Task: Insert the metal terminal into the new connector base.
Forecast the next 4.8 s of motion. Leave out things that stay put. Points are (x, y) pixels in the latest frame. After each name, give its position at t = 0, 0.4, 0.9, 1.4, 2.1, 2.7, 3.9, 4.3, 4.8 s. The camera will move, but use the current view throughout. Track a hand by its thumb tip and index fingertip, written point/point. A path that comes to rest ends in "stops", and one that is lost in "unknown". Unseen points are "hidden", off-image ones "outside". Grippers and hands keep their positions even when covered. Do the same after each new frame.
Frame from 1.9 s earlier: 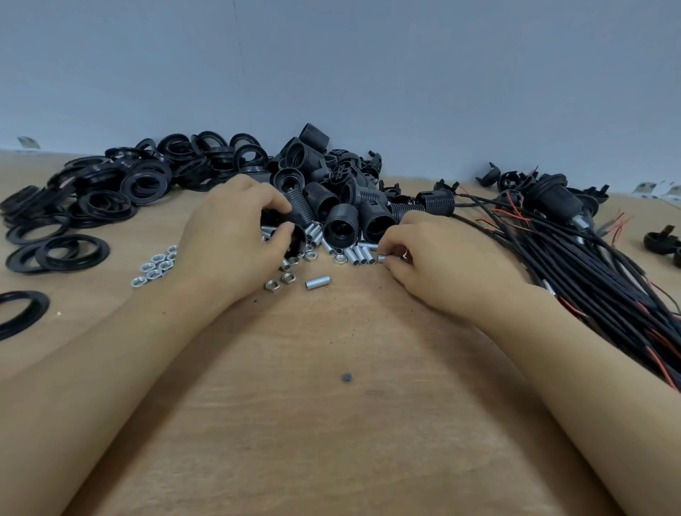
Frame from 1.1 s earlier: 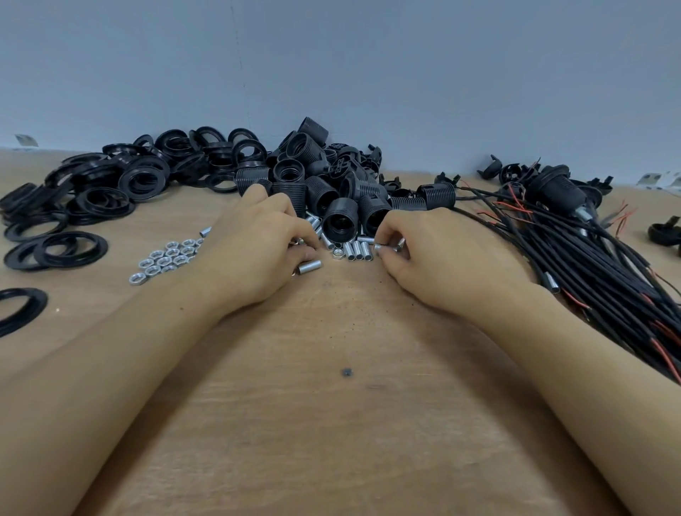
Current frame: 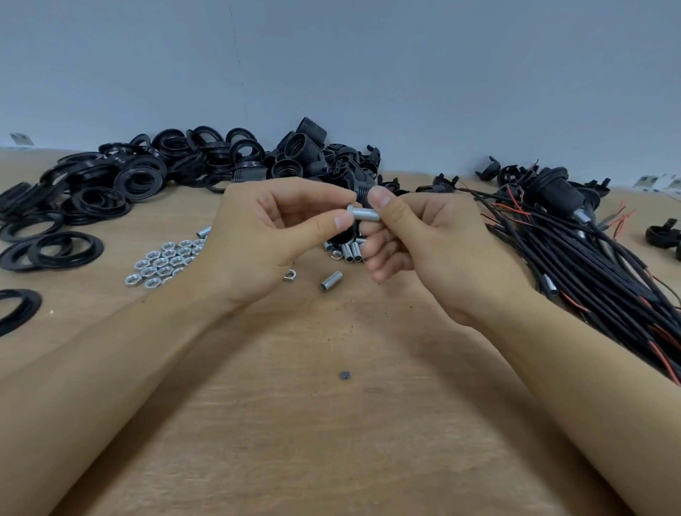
threaded metal tube: (364, 214) (369, 214) (375, 216) (375, 221) (372, 227) (363, 210) (365, 217) (455, 176) (438, 162)
metal hex nut: (350, 212) (357, 212) (365, 215) (371, 220) (371, 227) (363, 210) (364, 216) (400, 191) (439, 162)
black plastic socket cap: hidden hidden hidden hidden (277, 226) (298, 200) (346, 220) (289, 232) (287, 228)
left hand: (342, 219)/(348, 196) (331, 232)/(343, 173) (331, 234)/(347, 171) (321, 212)/(341, 173) (278, 224)/(271, 200) (289, 201)/(309, 175) (354, 237)/(348, 207) (318, 232)/(313, 218) (313, 220)/(315, 217)
right hand: (372, 194)/(361, 228) (375, 194)/(365, 231) (377, 197)/(369, 232) (380, 200)/(373, 235) (376, 215)/(371, 223) (367, 221)/(368, 211) (368, 222)/(375, 215) (454, 177)/(462, 171) (437, 161)/(439, 166)

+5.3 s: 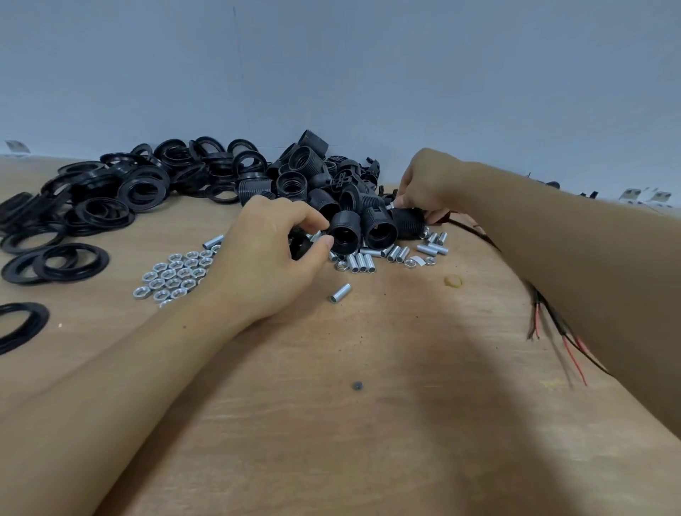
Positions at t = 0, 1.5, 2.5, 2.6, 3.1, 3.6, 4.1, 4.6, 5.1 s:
threaded metal tube: hidden (366, 218) (373, 220) (372, 220) (364, 222) (374, 226) (377, 229) (369, 232) (379, 232)
metal hex nut: hidden (361, 218) (367, 218) (366, 219) (358, 222) (369, 226) (368, 228) stops
black plastic socket cap: (300, 244) (310, 259) stops
black plastic socket cap: hidden (334, 207) (348, 218) (348, 217) (344, 219) (353, 223) (352, 225) (351, 228) (357, 226)
left hand: (327, 234)/(328, 225) (348, 211)/(337, 178) (336, 233)/(350, 199) (342, 234)/(348, 196) (340, 229)/(347, 197) (348, 239)/(353, 202) (355, 239)/(350, 203) (354, 243)/(351, 205) (361, 246)/(355, 204)
right hand: (392, 204)/(405, 205) (371, 226)/(372, 212) (377, 224)/(376, 215) (376, 225)/(372, 217) (369, 226)/(365, 218) (381, 208)/(380, 243) (388, 203)/(382, 256) (372, 222)/(371, 247) (380, 207)/(373, 257)

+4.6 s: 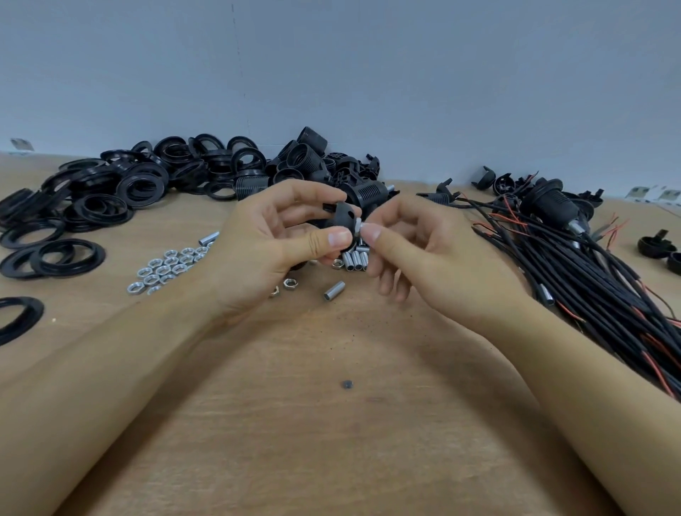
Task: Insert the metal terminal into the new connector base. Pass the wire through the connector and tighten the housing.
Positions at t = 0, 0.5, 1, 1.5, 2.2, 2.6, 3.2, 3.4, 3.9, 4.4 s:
threaded metal tube: (361, 228) (371, 228) (375, 231) hidden hidden hidden hidden hidden hidden hidden
black plastic socket cap: (343, 223) (348, 222) (353, 227) (348, 243) (337, 218) (321, 198) (321, 198) (325, 202) (328, 207) (302, 181)
black two-wire cable: hidden hidden hidden hidden (528, 151) (517, 286) (451, 214) (482, 172) (507, 157) (453, 171)
left hand: (345, 239)/(344, 201) (351, 242)/(347, 200) (364, 253)/(355, 205) (373, 265)/(353, 223) (337, 197)/(348, 212) (301, 169)/(331, 189) (302, 171)/(326, 181) (309, 174)/(331, 185) (312, 178)/(342, 192) (291, 171)/(284, 164)
right hand: (364, 218)/(363, 243) (372, 202)/(366, 254) (367, 210)/(385, 255) (534, 246)/(530, 242) (597, 120)/(600, 101) (428, 176)/(412, 197) (490, 134)/(478, 141) (576, 126)/(561, 137) (620, 119)/(604, 127) (510, 124)/(500, 152)

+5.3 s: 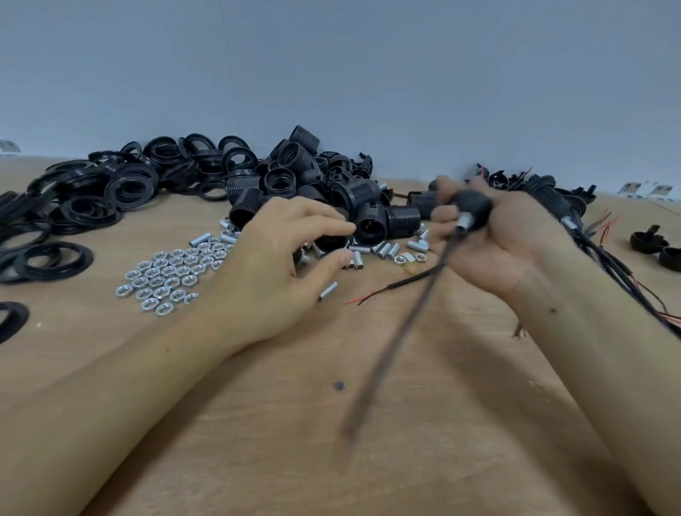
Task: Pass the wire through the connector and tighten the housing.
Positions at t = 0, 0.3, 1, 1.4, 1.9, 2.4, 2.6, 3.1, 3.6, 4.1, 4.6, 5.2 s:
threaded metal tube: (464, 222) (471, 248) (433, 266) hidden hidden hidden hidden hidden hidden hidden hidden hidden
metal hex nut: (466, 217) (468, 241) (430, 259) hidden hidden hidden hidden hidden hidden hidden hidden hidden
black plastic socket cap: (472, 207) (458, 225) (418, 243) (406, 259) (418, 235) (417, 236) (414, 239) (404, 246) (402, 247) (396, 254) stops
black two-wire cable: (420, 303) (527, 351) (504, 370) (508, 383) (397, 231) (394, 233) (393, 236) (378, 237) (375, 237) (371, 241) (373, 242) (363, 243)
black threaded socket body: (331, 236) (331, 236) (315, 212) (303, 220) (307, 226) (309, 227) (310, 229) (311, 232) (316, 239) (319, 246) (318, 248) (314, 248)
left hand: (349, 253)/(353, 222) (351, 260)/(346, 205) (295, 179)/(329, 200) (293, 166)/(325, 219) (297, 165)/(330, 227) (295, 163)/(323, 230) (297, 164)/(326, 231) (299, 168)/(321, 235) (311, 173)/(328, 245) (315, 175)/(328, 253) (308, 173)/(319, 246) (301, 175)/(316, 244)
right hand: (460, 182)/(434, 184) (435, 179)/(433, 195) (381, 196)/(386, 202) (359, 213)/(355, 221) (353, 220)/(358, 236) (354, 223)/(360, 237) (355, 228)/(357, 241) (347, 229)/(347, 237) (344, 226)/(346, 231) (343, 232)/(349, 240) (339, 230)/(344, 233) (341, 239)/(342, 246)

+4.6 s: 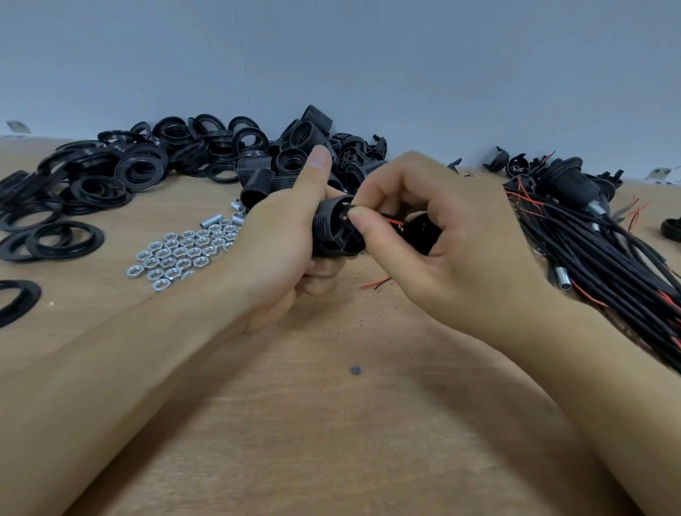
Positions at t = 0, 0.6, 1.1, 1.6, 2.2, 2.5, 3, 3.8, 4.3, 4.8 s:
black plastic socket cap: (421, 233) (418, 234) (412, 240) (442, 216) (421, 231) (419, 237) (417, 235) (390, 214) stops
black two-wire cable: (395, 221) (384, 222) (380, 229) (385, 224) (390, 219) (390, 221) (386, 218) (519, 365) (542, 368) (549, 361)
black threaded socket body: (336, 227) (332, 227) (336, 244) (328, 204) (332, 214) (336, 218) (339, 216) (326, 185) (345, 198) (346, 210)
left hand: (326, 148)/(336, 225) (317, 151)/(333, 224) (336, 185)/(333, 243) (336, 148)/(342, 210) (335, 154)/(336, 226) (335, 154)/(336, 233) (335, 156)/(345, 226) (328, 151)/(338, 159) (347, 175)/(361, 172) (340, 172)/(359, 187)
right hand: (359, 207)/(364, 211) (361, 217)/(362, 225) (359, 225)/(359, 231) (370, 188)/(368, 195) (375, 204)/(371, 218) (365, 209)/(367, 219) (365, 231)/(363, 205) (360, 235)/(360, 178) (352, 246)/(356, 189) (359, 250)/(351, 189)

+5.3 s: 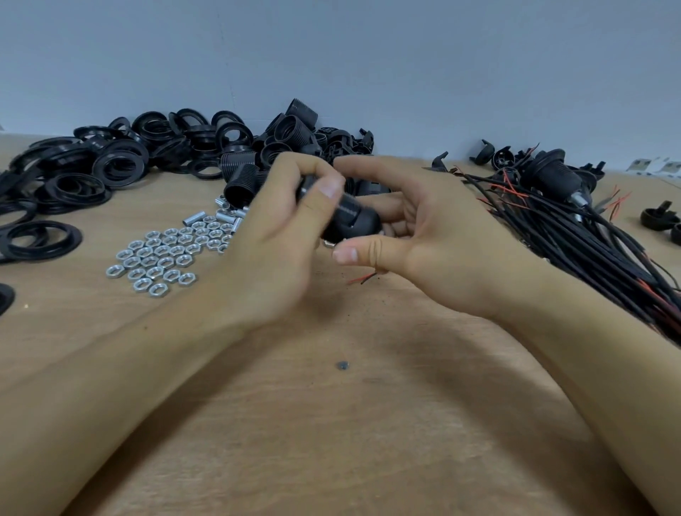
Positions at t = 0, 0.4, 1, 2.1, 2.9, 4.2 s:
threaded metal tube: hidden (391, 223) (385, 232) (378, 240) (451, 181) (418, 207)
metal hex nut: hidden (381, 220) (375, 232) (367, 237) (445, 177) (409, 203)
black plastic socket cap: (365, 222) (364, 210) (358, 228) (352, 232) (434, 165) (396, 194)
black two-wire cable: (456, 276) (406, 227) (402, 236) (394, 245) (461, 192) (430, 213)
black threaded socket body: (333, 211) (325, 199) (315, 228) (325, 231) (407, 147) (369, 185)
left hand: (336, 175)/(350, 181) (323, 178)/(337, 168) (314, 177)/(342, 203) (283, 184)/(311, 202) (210, 185)/(199, 164) (190, 204)/(193, 215)
right hand: (331, 255)/(330, 165) (332, 248)/(339, 209) (337, 271)/(325, 227) (325, 269)/(326, 237) (404, 169)/(413, 150) (370, 211)/(377, 180)

